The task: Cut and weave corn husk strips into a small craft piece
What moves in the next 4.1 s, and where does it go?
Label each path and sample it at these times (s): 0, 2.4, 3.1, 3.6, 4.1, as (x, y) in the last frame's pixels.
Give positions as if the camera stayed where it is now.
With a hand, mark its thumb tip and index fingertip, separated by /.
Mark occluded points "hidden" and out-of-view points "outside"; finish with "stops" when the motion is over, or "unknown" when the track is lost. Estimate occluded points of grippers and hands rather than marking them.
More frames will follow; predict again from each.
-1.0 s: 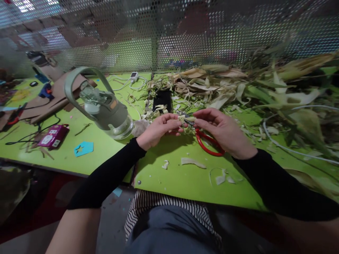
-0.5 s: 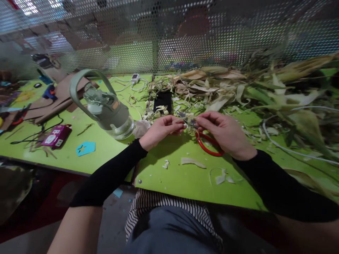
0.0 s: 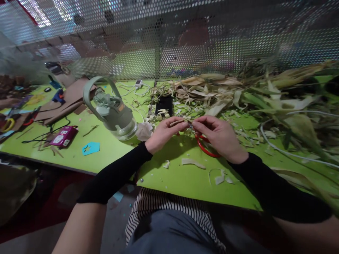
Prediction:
red and yellow scissors: (199, 137) (201, 135) (202, 127) (203, 124) (199, 134)
small corn husk craft piece: (188, 123) (170, 115) (168, 107) (170, 108) (189, 119)
left hand: (191, 124)/(186, 123) (174, 109)/(170, 109) (172, 107)/(169, 108) (170, 108)/(168, 108) (193, 115)/(182, 114)
right hand: (188, 122)/(190, 125) (199, 146)/(203, 143) unknown

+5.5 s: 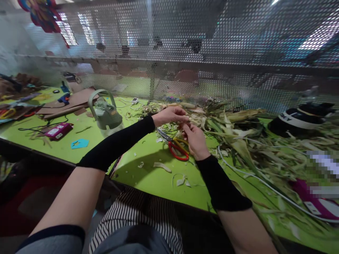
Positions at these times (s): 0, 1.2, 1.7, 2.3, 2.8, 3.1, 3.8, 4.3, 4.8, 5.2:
small corn husk craft piece: (185, 121) (162, 123) (156, 126) (149, 129) (143, 132) (143, 133) (142, 129) (141, 127) (141, 129) (140, 131)
left hand: (189, 119)/(187, 117) (162, 121)/(161, 124) (162, 139)/(165, 140) (158, 135)/(158, 137) (147, 130)/(149, 131) (146, 132)/(149, 129) (144, 128)/(146, 124) (143, 127)/(145, 124) (144, 128)/(145, 125) (143, 130)/(144, 127)
right hand: (180, 120)/(181, 126) (165, 118)/(168, 122) unknown

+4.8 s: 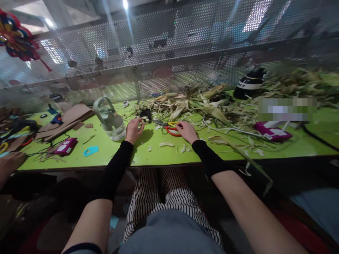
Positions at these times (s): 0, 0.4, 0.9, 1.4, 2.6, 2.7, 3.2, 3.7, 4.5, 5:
whole green corn husk: hidden hidden hidden hidden (212, 108) (212, 108) (212, 108) (212, 108) (209, 103) (184, 98)
left hand: (143, 122)/(143, 120) (143, 124)/(143, 121) (153, 131)/(153, 127) (165, 138)/(167, 131) (172, 119)/(173, 117) (170, 118)/(172, 115) (169, 107)/(167, 93) (166, 104)/(166, 94) (180, 116)/(185, 113) (172, 95)/(174, 95)
right hand: (172, 126)/(174, 122) (175, 126)/(175, 128) (173, 128)/(175, 129) (176, 128)/(178, 131) (178, 105)/(177, 107) (175, 114)/(173, 114) (181, 116)/(181, 107) (184, 109)/(180, 114) (214, 105)/(216, 100) (192, 108)/(192, 102)

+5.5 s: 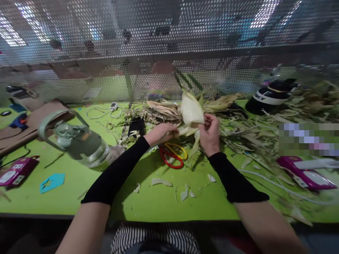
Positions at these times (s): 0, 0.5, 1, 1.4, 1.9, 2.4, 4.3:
whole green corn husk: (191, 113) (199, 112) (189, 111) (185, 113) (187, 115) (190, 118) (194, 121)
left hand: (175, 136)/(178, 136) (152, 95)/(150, 90) (176, 123)/(176, 125) (176, 127)/(175, 126) (176, 128)/(179, 131) (179, 132)/(174, 135) (186, 142)/(185, 142)
right hand: (199, 123)/(204, 114) (200, 123)/(211, 114) (190, 125)/(199, 116) (187, 130)/(187, 125) (180, 133)/(187, 117) (188, 139)/(189, 133) (201, 114)/(189, 125)

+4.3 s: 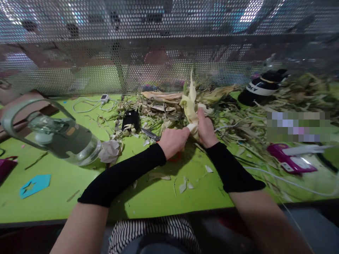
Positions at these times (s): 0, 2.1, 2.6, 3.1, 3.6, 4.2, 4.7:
whole green corn husk: (192, 111) (203, 101) (203, 101) (205, 110) stops
pale corn husk leaf: (191, 128) (185, 156) (175, 129) (156, 122) (165, 126) (159, 126) (148, 120)
left hand: (184, 133)/(182, 134) (181, 159)/(174, 159) (170, 133)/(175, 143) (162, 122)/(156, 124) (166, 130)/(157, 131) (162, 127)/(152, 129) (149, 121)/(143, 122)
right hand: (199, 104)/(186, 116) (188, 92)/(192, 89) (184, 108)/(183, 106) (155, 125)/(160, 128) (164, 119)/(168, 125) (162, 119)/(165, 126) (169, 116)/(171, 120)

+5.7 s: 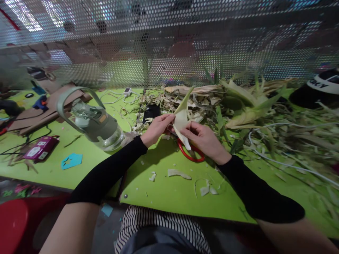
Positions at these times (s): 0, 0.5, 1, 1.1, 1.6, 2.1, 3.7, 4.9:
whole green corn husk: (248, 110) (248, 110) (257, 110) (264, 107) (321, 83) (320, 86) (329, 93) (327, 118)
pale corn husk leaf: (182, 120) (159, 110) (200, 124) hidden hidden hidden hidden hidden
left hand: (175, 115)/(174, 121) (162, 114)/(160, 108) (193, 121)/(195, 116) (212, 122)/(214, 118) (259, 94)/(249, 96) (267, 103)/(248, 103) (252, 117)/(258, 109) (275, 129)/(261, 121)
right hand: (178, 129)/(183, 135) (236, 99)/(242, 98) (242, 113)/(248, 114) (248, 108)/(254, 111) (275, 97)/(261, 104) (256, 101)/(265, 97) (253, 112)/(277, 95) (265, 95)/(258, 91)

